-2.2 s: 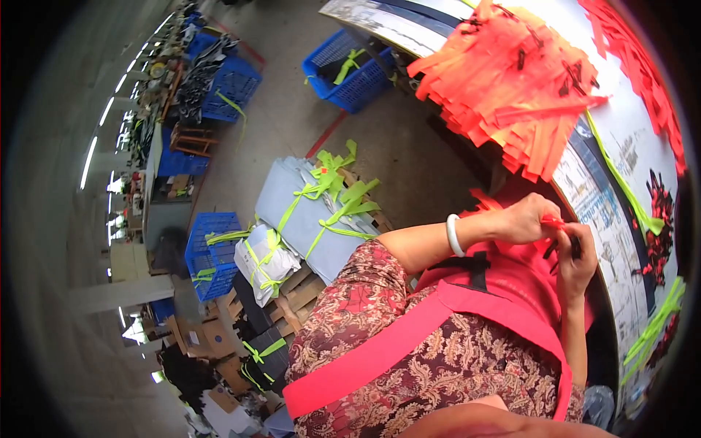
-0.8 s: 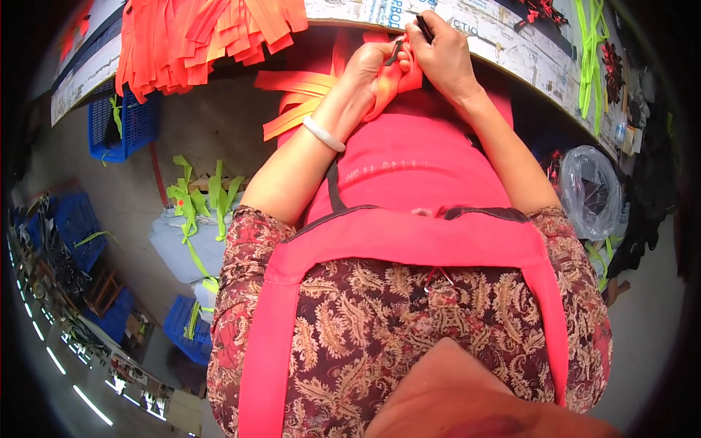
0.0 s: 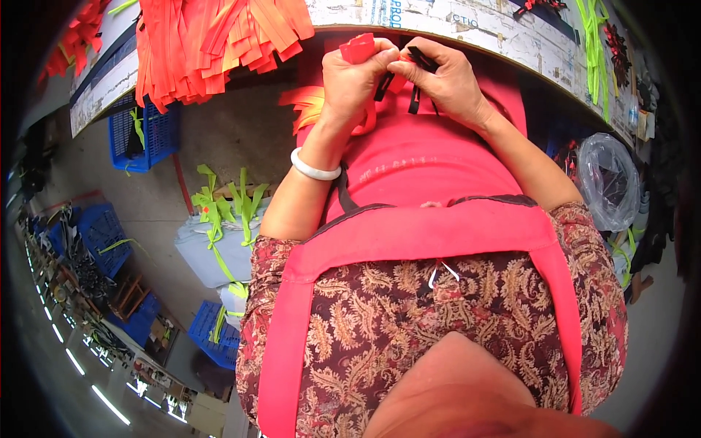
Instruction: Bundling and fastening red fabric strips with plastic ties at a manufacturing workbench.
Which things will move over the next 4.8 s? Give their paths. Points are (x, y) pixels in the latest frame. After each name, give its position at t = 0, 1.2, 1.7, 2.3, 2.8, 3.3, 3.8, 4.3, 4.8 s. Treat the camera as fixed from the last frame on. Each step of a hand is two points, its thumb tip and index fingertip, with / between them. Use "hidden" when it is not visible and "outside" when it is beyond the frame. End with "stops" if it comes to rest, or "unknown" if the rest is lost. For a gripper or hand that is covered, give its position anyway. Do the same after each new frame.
bunch of red fabric strips: (357, 71) (281, 92) (283, 74) (308, 63) (323, 70) (325, 77) (338, 79) (366, 90) (355, 88)
bunch of black plastic ties: (424, 62) outside outside (386, 68) (397, 30) (400, 56) (400, 52) (394, 38) (406, 53)
red fabric strip: (378, 93) outside outside hidden hidden hidden hidden hidden hidden
red fabric strip: hidden hidden hidden hidden (345, 47) (352, 85) (359, 98) (373, 122) (365, 127)
black plastic tie: (383, 85) outside hidden hidden hidden hidden hidden hidden hidden
left hand: (395, 52)/(396, 51) (295, 55)/(310, 50) (293, 38)/(309, 35) (327, 37)/(342, 36) (334, 47)/(357, 51) (358, 63)/(358, 53) (370, 57)/(371, 61) (397, 88)/(392, 93) (387, 92)/(385, 93)
right hand: (396, 68)/(396, 65) outside outside (359, 84)/(353, 74) (364, 34)/(369, 36) (371, 59)/(376, 56) (374, 55)/(379, 71) (368, 40)/(370, 47) (377, 60)/(374, 69)

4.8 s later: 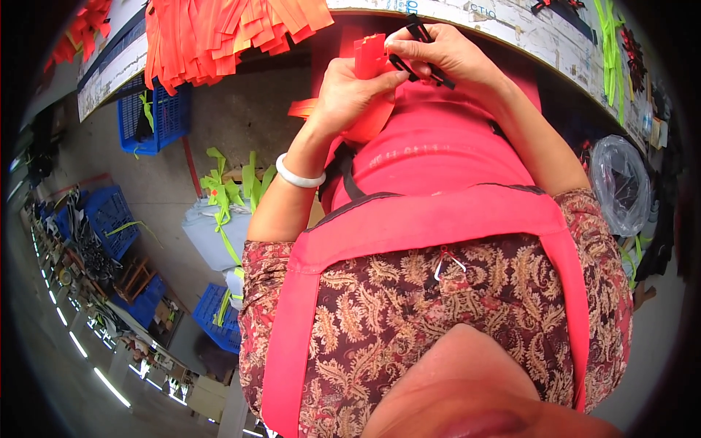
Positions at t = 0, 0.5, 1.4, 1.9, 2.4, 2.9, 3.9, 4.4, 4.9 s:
bunch of red fabric strips: (370, 72) (348, 72) (359, 78) (350, 72) (324, 54) (317, 61) (336, 73) (341, 71) (350, 72)
bunch of black plastic ties: (423, 39) (427, 45) (428, 47) (427, 43) (430, 30) (425, 43) (423, 61) (414, 60) (418, 56)
red fabric strip: (379, 112) (373, 98) (377, 100) (374, 97) (368, 87) (364, 98) (361, 101) (363, 103) (367, 103)
black plastic tie: (402, 67) (405, 72) (408, 79) (399, 71) (382, 70) (379, 83) (386, 86) (380, 85) (389, 92)
left hand: (403, 77)/(400, 79) (378, 59)/(385, 55) (383, 66)/(390, 67) (379, 59)/(385, 51) (360, 44)/(367, 37) (357, 52)/(367, 48) (371, 70)/(374, 55) (369, 65)/(376, 54) (370, 70)/(376, 66)
right hand: (393, 44)/(390, 54) (392, 49)/(384, 51) (391, 54)/(391, 57) (394, 45)/(401, 50) (391, 36)/(385, 33) (384, 60)/(385, 61) (378, 73)/(373, 56) stops

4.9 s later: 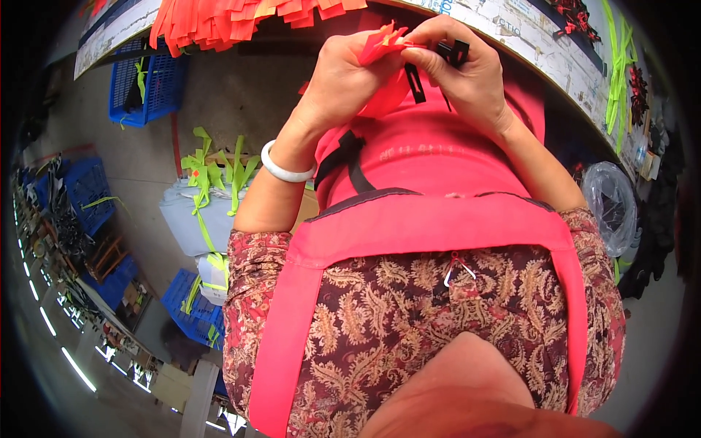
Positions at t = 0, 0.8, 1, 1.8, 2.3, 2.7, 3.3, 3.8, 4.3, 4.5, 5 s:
bunch of red fabric strips: (378, 57) (366, 50) (354, 46) (358, 58) (349, 40) (251, 37) (343, 23) (362, 15) (387, 30) (381, 27) (394, 25)
bunch of black plastic ties: (452, 54) (453, 46) (449, 50) (446, 54) (446, 42) outside (388, 11) outside (459, 29) (455, 34) (478, 4)
red fabric strip: (393, 90) (393, 84) (390, 85) (396, 93) (397, 80) outside outside hidden hidden hidden hidden
red fabric strip: hidden hidden hidden hidden hidden hidden hidden (391, 16) (410, 50) (407, 51) hidden
black plastic tie: (415, 83) (412, 75) (407, 76) (410, 89) (411, 73) outside hidden hidden hidden hidden hidden
left hand: (399, 58)/(406, 56) (401, 48)/(406, 41) (398, 43)/(401, 36) (404, 57)/(404, 48) (400, 34)/(401, 34) (292, 6)/(293, 2) (395, 39)/(388, 15) (385, 5)/(390, 15) (413, 21)/(407, 29) (420, 32)/(412, 37) (429, 25)/(425, 26)
right hand: (410, 59)/(409, 44) (413, 47)/(412, 39) (413, 52)/(411, 44) (408, 45)/(411, 46) (408, 48)/(409, 49) outside (367, 27)/(361, 21) (419, 1)/(418, 1) (428, 25)/(429, 35) (424, 32)/(428, 39) outside/(443, 11)

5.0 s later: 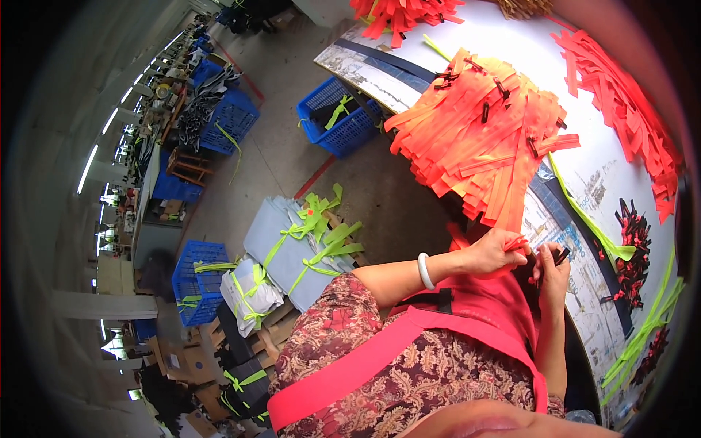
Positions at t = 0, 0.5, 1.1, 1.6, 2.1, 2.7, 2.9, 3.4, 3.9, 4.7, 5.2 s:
bunch of red fabric strips: (510, 247) (517, 256) (510, 249) (508, 250) (503, 245) (505, 250) (505, 253) (505, 257) (505, 254) (495, 233) (493, 234)
bunch of black plastic ties: (560, 257) (561, 257) (567, 258) (546, 258) (548, 267) (535, 271) (537, 269) (536, 274) (534, 276) (553, 264) (538, 268)
red fabric strip: hidden hidden hidden hidden (503, 268) (505, 269) (506, 269) (508, 268) (504, 273) (523, 257) (510, 263)
black plastic tie: hidden hidden (534, 266) (530, 267) (524, 269) hidden hidden hidden hidden (495, 261) (493, 261)
left hand: (526, 258)/(524, 257) (527, 273)/(527, 272) (523, 264)/(523, 264) (520, 259)/(525, 258) (519, 254)/(524, 255) (516, 258)/(521, 254) (516, 261)/(522, 257) (516, 262)/(519, 259) (516, 262)/(521, 261) (511, 248)/(517, 248) (508, 250)/(514, 252)
right hand: (546, 245)/(540, 252) (544, 243)/(539, 248) (556, 245)/(551, 249) (531, 253)/(528, 250) (535, 259)/(528, 251) (520, 268)/(526, 265) (520, 267)/(527, 263) (522, 268)/(529, 260) (520, 269)/(525, 261) (541, 253)/(537, 254) (519, 264)/(518, 264)

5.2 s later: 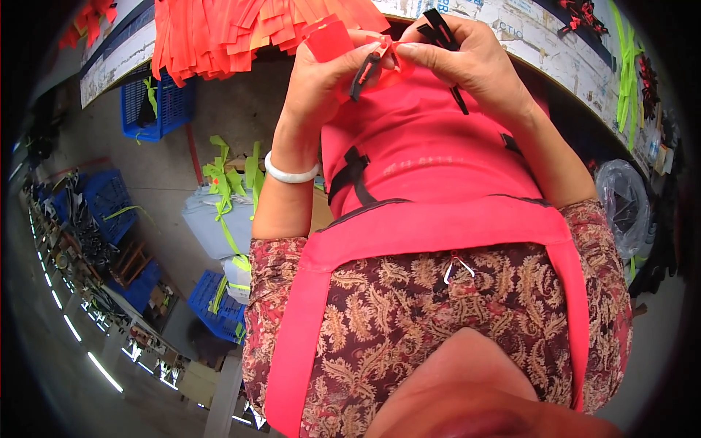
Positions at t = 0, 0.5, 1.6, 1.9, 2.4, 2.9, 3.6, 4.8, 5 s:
bunch of red fabric strips: (330, 46) (339, 48) (335, 50) (351, 55) (356, 63) (363, 74) (366, 67) (266, 77) (302, 65)
bunch of black plastic ties: (440, 35) (437, 38) (422, 35) (430, 33) (429, 61) (427, 65) (427, 57) outside outside
red fabric strip: (391, 57) (398, 69) (383, 71) (389, 68) (388, 60) (387, 67) (388, 58) outside outside
black plastic tie: (364, 76) (379, 89) (401, 78) (409, 63) (397, 95) (391, 102) (390, 97) (326, 16) outside
left hand: (371, 45)/(385, 41) (379, 56)/(385, 51) (376, 53)/(384, 52) (382, 55)/(382, 58) (387, 67)/(387, 61) (390, 73)/(395, 66) (390, 65)/(396, 55) (315, 52)/(321, 46) (348, 55)/(354, 47)
right hand: (405, 49)/(405, 51) (411, 65)/(411, 64) (398, 58)/(398, 59) (397, 49)/(398, 48) (398, 67)/(392, 52) (395, 75)/(390, 61) (395, 69)/(392, 56) outside unknown

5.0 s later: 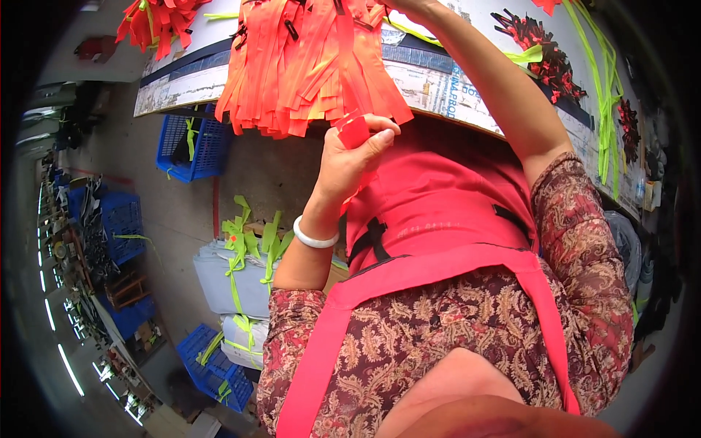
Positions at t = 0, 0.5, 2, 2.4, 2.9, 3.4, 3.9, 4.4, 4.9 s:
bunch of red fabric strips: (355, 138) (389, 137) (404, 150) (385, 139) (375, 149) (380, 145) (389, 148) (392, 149) (370, 138)
bunch of black plastic ties: (409, 78) (414, 114) (436, 175) (427, 149) (451, 152) (450, 147) (443, 151) (439, 153) (448, 135)
red fabric strip: hidden hidden hidden (395, 169) (394, 171) (400, 166) (408, 163) (405, 164) (416, 137)
black plastic tie: hidden hidden hidden hidden (422, 139) (439, 158) (433, 158) (430, 161) (420, 162)
left hand: (388, 135)/(392, 130) (416, 147)/(412, 139) (419, 135)/(415, 135) (411, 136)/(414, 133) (405, 142)/(406, 139) (402, 136)/(409, 133) (412, 143)/(418, 137) (412, 143)/(417, 138) (400, 139)/(405, 131)
right hand: outside (398, 121)/(390, 112) (411, 145)/(418, 156) (415, 158)/(414, 160) (436, 126)/(422, 127) (436, 123)/(423, 130) (428, 129)/(416, 132) (421, 133)/(414, 136) (428, 124)/(421, 125)

